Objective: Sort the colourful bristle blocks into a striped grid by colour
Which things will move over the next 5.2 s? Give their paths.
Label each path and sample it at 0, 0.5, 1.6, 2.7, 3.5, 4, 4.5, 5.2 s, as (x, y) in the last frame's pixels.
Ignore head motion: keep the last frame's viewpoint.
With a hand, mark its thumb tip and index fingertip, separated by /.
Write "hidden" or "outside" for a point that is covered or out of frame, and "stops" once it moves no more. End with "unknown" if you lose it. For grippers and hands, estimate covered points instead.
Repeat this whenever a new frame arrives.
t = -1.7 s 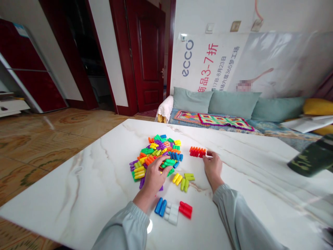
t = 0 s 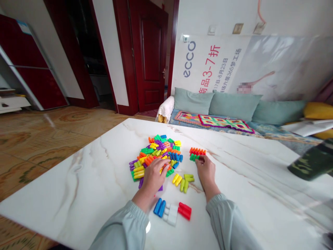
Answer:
green bristle block: (170, 172) (169, 172) (170, 174) (208, 155) (203, 159) stops
left hand: (167, 164)/(170, 161) (168, 172)/(174, 170) (165, 177)/(174, 170) (170, 170)/(173, 161) stops
right hand: (197, 160)/(197, 157) (198, 160)/(197, 160) (193, 162)/(191, 161) (210, 158)/(210, 156) (209, 162)/(208, 158) (202, 166)/(198, 163) (202, 166)/(198, 163) (208, 165)/(205, 161)

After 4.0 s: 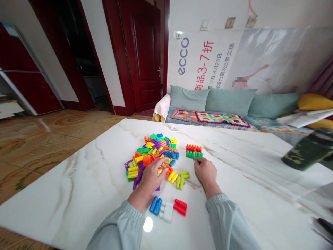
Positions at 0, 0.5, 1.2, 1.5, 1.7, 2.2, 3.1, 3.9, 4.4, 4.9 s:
blue bristle block: (168, 154) (168, 154) (168, 154) (168, 154) (168, 154) (168, 154) (167, 163) (191, 158) stops
left hand: (164, 168)/(168, 159) (165, 168)/(168, 159) (164, 168)/(169, 159) (164, 168)/(168, 159) (165, 168)/(168, 159) (149, 156)/(151, 154) (163, 163)/(164, 154) (162, 162)/(164, 158) stops
right hand: (198, 163)/(195, 159) (198, 163)/(194, 159) (204, 161)/(201, 157) (195, 161)/(191, 158) (192, 162)/(189, 157) (191, 162)/(188, 164) (170, 166)/(171, 163) (195, 159)/(195, 156) (194, 158)/(194, 155) (191, 156)/(189, 155)

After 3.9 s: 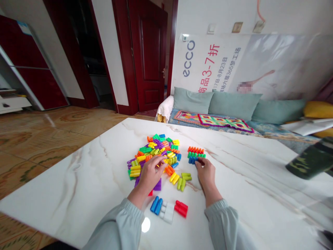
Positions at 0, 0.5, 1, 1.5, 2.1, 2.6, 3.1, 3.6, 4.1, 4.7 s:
blue bristle block: (179, 157) (179, 157) (179, 157) (178, 156) (179, 157) (173, 168) (207, 160) (202, 160) stops
left hand: (164, 163)/(167, 159) (163, 163)/(167, 159) (163, 163)/(166, 161) (165, 164)/(168, 162) (166, 164)/(169, 161) (168, 168)/(172, 165) (166, 165)/(171, 163) (166, 165)/(170, 163) (166, 164)/(169, 162) (164, 164)/(167, 161)
right hand: (197, 161)/(196, 158) (196, 160)/(196, 158) (194, 158)/(191, 157) (180, 156)/(179, 153) (177, 160)/(177, 158) (174, 170)/(171, 167) (210, 161)/(210, 157) (204, 163)/(206, 158) stops

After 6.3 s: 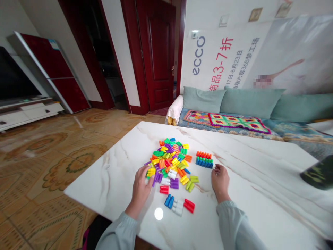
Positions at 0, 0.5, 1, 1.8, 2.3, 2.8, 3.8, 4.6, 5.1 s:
purple bristle block: hidden hidden hidden hidden (176, 154) (177, 168) (205, 180) (202, 181) (201, 180)
purple bristle block: (174, 183) (174, 183) (174, 183) (174, 183) (174, 183) (174, 183) (174, 183) (178, 193) (176, 184)
white three-prong block: (178, 206) (178, 206) (178, 206) (178, 206) (178, 206) (178, 206) (177, 208) (177, 214) (177, 214)
left hand: (152, 175)/(152, 167) (156, 185)/(148, 171) (162, 173)/(156, 161) (164, 174)/(161, 164) (164, 174)/(161, 164) (164, 173)/(161, 164) (171, 186)/(173, 184) (181, 201)/(183, 191) (177, 189)/(177, 181)
right hand: (215, 170)/(215, 166) (215, 170)/(215, 166) (215, 168)/(216, 165) (161, 154)/(161, 147) (178, 153)/(178, 150) (175, 171)/(177, 165) (204, 179)/(206, 177) (200, 181)/(198, 176) (198, 179)/(198, 176)

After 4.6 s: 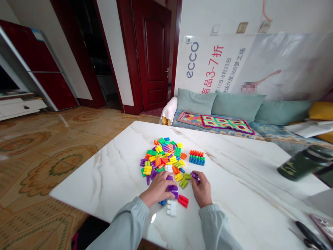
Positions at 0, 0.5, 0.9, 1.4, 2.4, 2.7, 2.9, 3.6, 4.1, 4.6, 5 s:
purple bristle block: (195, 176) (195, 176) (177, 174) (175, 186) stops
purple bristle block: (173, 190) (170, 181) (165, 176) (160, 177) hidden hidden hidden hidden hidden hidden hidden
purple bristle block: hidden hidden hidden hidden hidden hidden hidden (179, 174) (178, 185) (173, 185) (171, 183)
purple bristle block: hidden hidden hidden hidden hidden hidden hidden (173, 179) (167, 187) (160, 191) (160, 184)
left hand: (175, 198)/(177, 187) (172, 185)/(172, 178) (167, 178)/(167, 171) (162, 175)/(165, 174) (169, 148)/(167, 146) (170, 154)/(169, 148) (172, 152)/(170, 146) (183, 172)/(183, 171) (178, 179)/(175, 184) (174, 181)/(169, 188) (172, 187)/(173, 188)
right hand: (193, 178)/(191, 173) (191, 176)/(191, 173) (175, 176)/(176, 170) (188, 172)/(187, 169) (195, 175)/(192, 174) (195, 175)/(192, 175) (195, 175)/(192, 175) (187, 178)/(190, 164) (188, 178)/(181, 172) (183, 173)/(179, 166) (176, 184)/(167, 183)

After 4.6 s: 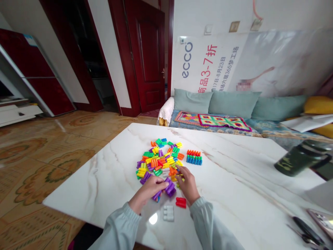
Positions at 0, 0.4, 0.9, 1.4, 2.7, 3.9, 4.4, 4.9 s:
purple bristle block: (170, 187) (168, 186) (193, 169) (191, 163) stops
purple bristle block: (157, 194) (156, 187) (156, 180) (157, 179) (179, 165) (199, 166) stops
left hand: (171, 183)/(166, 191) (170, 189)/(170, 190) (162, 176)/(164, 175) (159, 182)/(162, 169) (158, 174)/(160, 167) stops
right hand: (180, 175)/(175, 167) (173, 186)/(164, 186) (196, 170)/(196, 168) (194, 166)/(193, 163) (180, 169)/(179, 166) (204, 167)/(201, 163) (203, 166)/(202, 163) (196, 170)/(197, 169)

